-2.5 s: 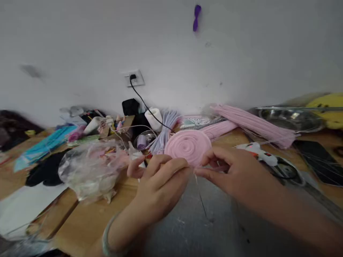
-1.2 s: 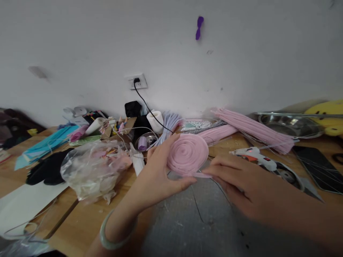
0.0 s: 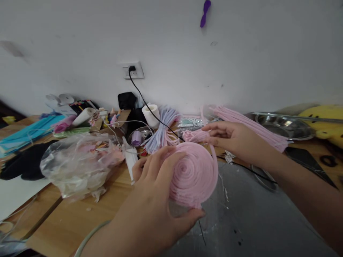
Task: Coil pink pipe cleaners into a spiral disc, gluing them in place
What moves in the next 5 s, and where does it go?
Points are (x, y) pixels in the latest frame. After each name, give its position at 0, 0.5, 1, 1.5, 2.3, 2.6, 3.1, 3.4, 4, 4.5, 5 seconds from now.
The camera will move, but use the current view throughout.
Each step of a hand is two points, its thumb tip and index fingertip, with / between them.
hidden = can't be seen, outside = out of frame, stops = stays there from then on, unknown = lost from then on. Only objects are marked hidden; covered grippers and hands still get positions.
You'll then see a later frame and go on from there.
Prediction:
pink pipe cleaner spiral disc: (191, 173) (189, 170) (186, 170) (190, 172) (194, 172) (194, 172) (195, 175) (195, 174) (204, 193) stops
left hand: (195, 202)/(185, 159) (198, 202)/(186, 155) (165, 139)/(173, 134) (174, 146)/(173, 155) (168, 157)/(167, 165) (174, 153)/(169, 159) (181, 154)/(175, 154) (183, 155)/(182, 148) (190, 161)/(181, 164) (183, 164)/(177, 171) (172, 188)/(169, 182)
right hand: (203, 138)/(196, 133) (183, 140)/(180, 139) (183, 141)/(179, 143) (184, 141)/(200, 151) (183, 142)/(195, 150) (184, 143)/(193, 151) (186, 145)/(192, 152) (188, 144)/(190, 150) (188, 156)/(193, 161) (187, 156)/(198, 161) (186, 156)/(198, 162)

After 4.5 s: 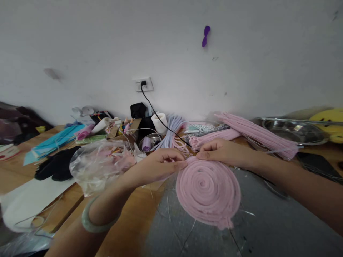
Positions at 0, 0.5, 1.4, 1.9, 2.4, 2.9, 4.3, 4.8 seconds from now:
pink pipe cleaner spiral disc: (207, 191) (208, 192) (210, 191) (206, 184) (206, 183) (205, 184) (206, 190) (211, 192)
left hand: (190, 165)/(185, 172) (180, 185)/(178, 181) (189, 218)/(183, 197) (161, 196)/(159, 180) (169, 172)/(170, 174) (173, 201)/(178, 187) (183, 183)/(163, 190) (193, 173)/(190, 184)
right hand: (193, 158)/(204, 163) (192, 158)/(203, 164) (193, 160)/(199, 165) (193, 157)/(199, 161) (193, 155)/(197, 162) (192, 157)/(199, 162) (189, 158)/(197, 164) (192, 161)/(200, 166)

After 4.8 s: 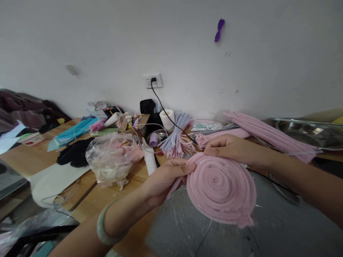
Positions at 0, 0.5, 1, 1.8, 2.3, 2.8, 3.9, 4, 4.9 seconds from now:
pink pipe cleaner spiral disc: (220, 188) (218, 186) (216, 184) (217, 187) (234, 204) (257, 208) (265, 192) (266, 194) (264, 196)
left hand: (203, 167)/(199, 179) (204, 167)/(199, 169) (189, 163)/(175, 179) (186, 182)/(182, 194) (217, 235)/(194, 225) (252, 243)/(219, 247) (257, 228)/(299, 225) (275, 241)/(298, 228) (288, 238)/(293, 241)
right hand: (202, 156)/(209, 162) (202, 155)/(209, 162) (201, 155)/(207, 161) (201, 156)/(206, 163) (214, 142)/(216, 154) outside outside outside (339, 230)/(323, 221)

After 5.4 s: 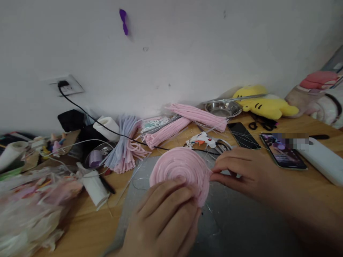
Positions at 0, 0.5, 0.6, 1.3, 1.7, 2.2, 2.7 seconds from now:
pink pipe cleaner spiral disc: (180, 177) (180, 178) (179, 177) (124, 175) (137, 162) (136, 165) (134, 164)
left hand: (193, 206)/(198, 207) (192, 205)/(199, 205) (191, 204)/(197, 203) (150, 222)/(152, 208) (153, 186)/(156, 175) (158, 177)/(156, 177) (158, 179)/(157, 181)
right hand: (209, 176)/(211, 175) (212, 170)/(209, 171) (212, 169)/(211, 171) (178, 202)/(179, 218) (170, 181)/(177, 191) (185, 169)/(187, 170) (189, 109)/(190, 105)

